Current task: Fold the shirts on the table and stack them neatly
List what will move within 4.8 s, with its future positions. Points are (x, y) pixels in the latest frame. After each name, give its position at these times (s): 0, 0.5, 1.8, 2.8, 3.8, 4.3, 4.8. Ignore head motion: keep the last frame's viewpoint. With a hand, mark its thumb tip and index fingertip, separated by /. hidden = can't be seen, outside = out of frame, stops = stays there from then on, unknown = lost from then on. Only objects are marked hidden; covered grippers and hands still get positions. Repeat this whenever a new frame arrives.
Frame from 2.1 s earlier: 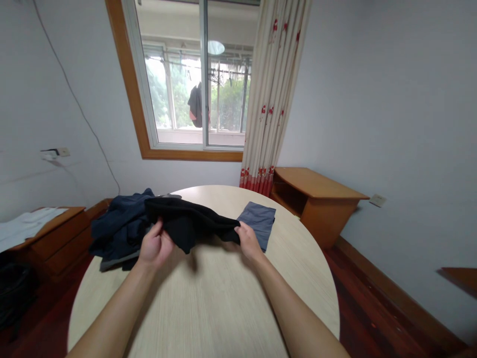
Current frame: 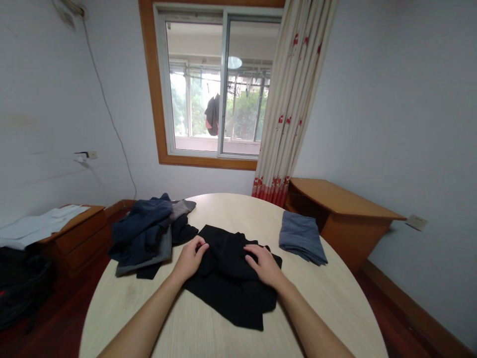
black shirt with grey stripes: (230, 272) (227, 270) (232, 272) (220, 268) (239, 263) (254, 252) (241, 262)
left hand: (208, 243)/(205, 249) (191, 232)/(188, 237) (222, 281)/(224, 243) (186, 228)/(176, 213) (229, 267)/(228, 248) (210, 246)/(214, 246) (214, 245)/(212, 246)
right hand: (247, 253)/(241, 246) (249, 271)/(248, 252) (246, 275)/(245, 260) (262, 270)/(245, 260) (266, 240)/(263, 239) unknown

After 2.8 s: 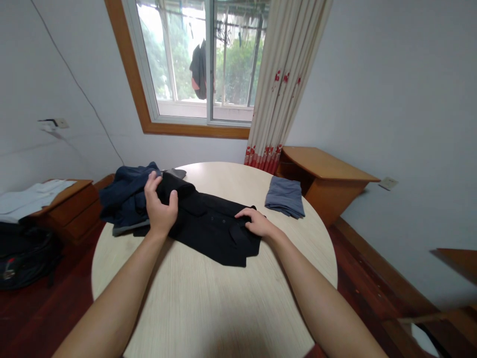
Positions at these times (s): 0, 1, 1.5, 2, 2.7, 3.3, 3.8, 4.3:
black shirt with grey stripes: (210, 225) (228, 220) (241, 210) (229, 219) (240, 212) (233, 195) (231, 224) (228, 225)
left hand: (174, 191)/(162, 177) (218, 224)/(218, 209) (200, 207)/(204, 207) (202, 205)/(201, 206) (204, 219)/(198, 205) (144, 184)/(149, 188) (215, 232)/(212, 207) (213, 230)/(210, 220)
right hand: (249, 225)/(234, 219) (252, 199)/(249, 200) unknown

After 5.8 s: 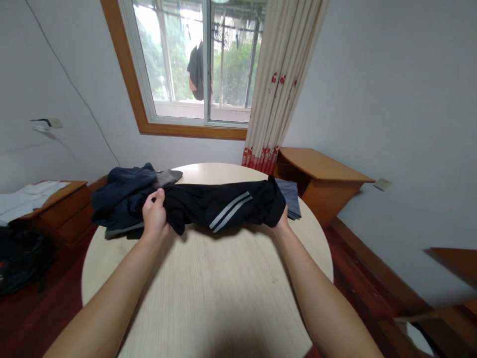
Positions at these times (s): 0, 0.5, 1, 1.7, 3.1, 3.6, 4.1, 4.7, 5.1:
black shirt with grey stripes: (220, 206) (218, 209) (222, 222) (225, 217) hidden (126, 159) (122, 169) stops
left hand: (162, 187)/(162, 193) (164, 187)/(160, 186) (204, 229)/(196, 200) (204, 217)/(202, 212) unknown
right hand: (270, 193)/(267, 198) (267, 193)/(262, 197) (237, 231)/(233, 206) (239, 215)/(240, 204) (227, 220)/(223, 214) (227, 223)/(224, 220) (230, 219)/(227, 217) (262, 208)/(262, 206) (259, 207)/(265, 201)

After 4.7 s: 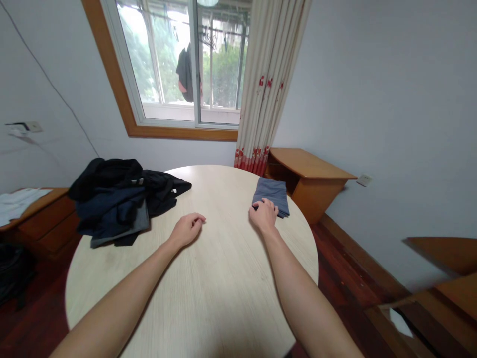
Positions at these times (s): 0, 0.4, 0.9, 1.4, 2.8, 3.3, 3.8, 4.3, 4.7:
grey-blue polo shirt: (271, 196) (271, 196) (213, 214) (217, 215) (213, 236) (215, 241) (216, 241) (217, 218) (212, 217)
left hand: (201, 221)/(205, 222) (194, 217)/(200, 219) (207, 219)/(204, 206) (213, 239)/(209, 209) (179, 198)/(190, 200) (200, 223)/(197, 211) (202, 229)/(201, 226) (180, 204)/(179, 208) (185, 206)/(186, 207)
right hand: (252, 208)/(252, 206) (249, 208)/(255, 201) (221, 214)/(221, 197) (230, 213)/(232, 198) (237, 200)/(236, 206) (231, 209)/(233, 213) (233, 219)/(232, 220) (263, 196)/(264, 197) (254, 203)/(254, 199)

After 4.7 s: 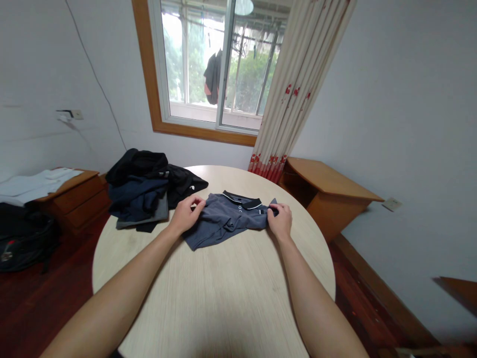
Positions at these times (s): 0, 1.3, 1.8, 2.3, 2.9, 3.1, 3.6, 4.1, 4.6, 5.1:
grey-blue polo shirt: (226, 218) (223, 221) (227, 233) (233, 203) (236, 229) (234, 231) (231, 231) (232, 229) (221, 244) (243, 213)
left hand: (204, 202)/(204, 204) (193, 198)/(196, 197) (223, 234)/(225, 215) (197, 197)/(196, 197) (222, 222)/(222, 216) (226, 241)/(225, 220) (224, 240)/(216, 216) (212, 218)/(219, 218) (226, 215)/(228, 202) (230, 223)/(220, 199)
right hand: (270, 210)/(269, 206) (254, 222)/(256, 212) (246, 235)/(247, 234) (284, 197)/(283, 202) (262, 207)/(273, 198) (250, 219)/(264, 203) (246, 224)/(243, 215) (253, 210)/(255, 198) (225, 232)/(224, 215) (254, 209)/(256, 199)

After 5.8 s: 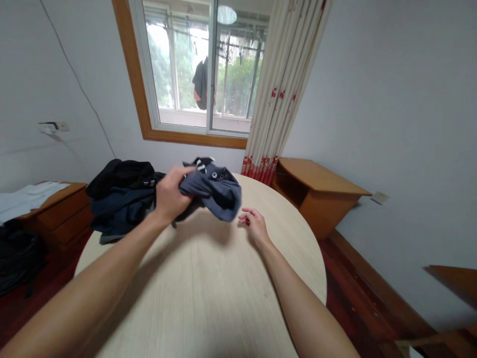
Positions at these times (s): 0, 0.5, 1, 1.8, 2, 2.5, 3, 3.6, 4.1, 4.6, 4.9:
grey-blue polo shirt: (211, 189) (165, 178) (158, 181) (158, 181) (158, 181) (158, 181) (158, 181) (158, 181) (158, 180) (170, 189) (172, 199)
left hand: (193, 184)/(195, 171) (160, 194)/(158, 187) (213, 213)/(209, 217) (205, 227)/(198, 238) (204, 228)/(198, 238) (205, 227)/(198, 237) (201, 219)/(200, 223) (160, 194)/(140, 186) (153, 194)/(142, 187) (207, 228)/(208, 206) (215, 234)/(220, 218)
right hand: (244, 212)/(242, 211) (228, 221)/(226, 228) (229, 224)/(227, 227) (224, 227)/(225, 231) (225, 228)/(225, 231) (226, 229)/(225, 231) (226, 229)/(226, 231) (227, 229)/(226, 231) (226, 229)/(225, 231) (224, 225)/(225, 230) (222, 222)/(218, 222)

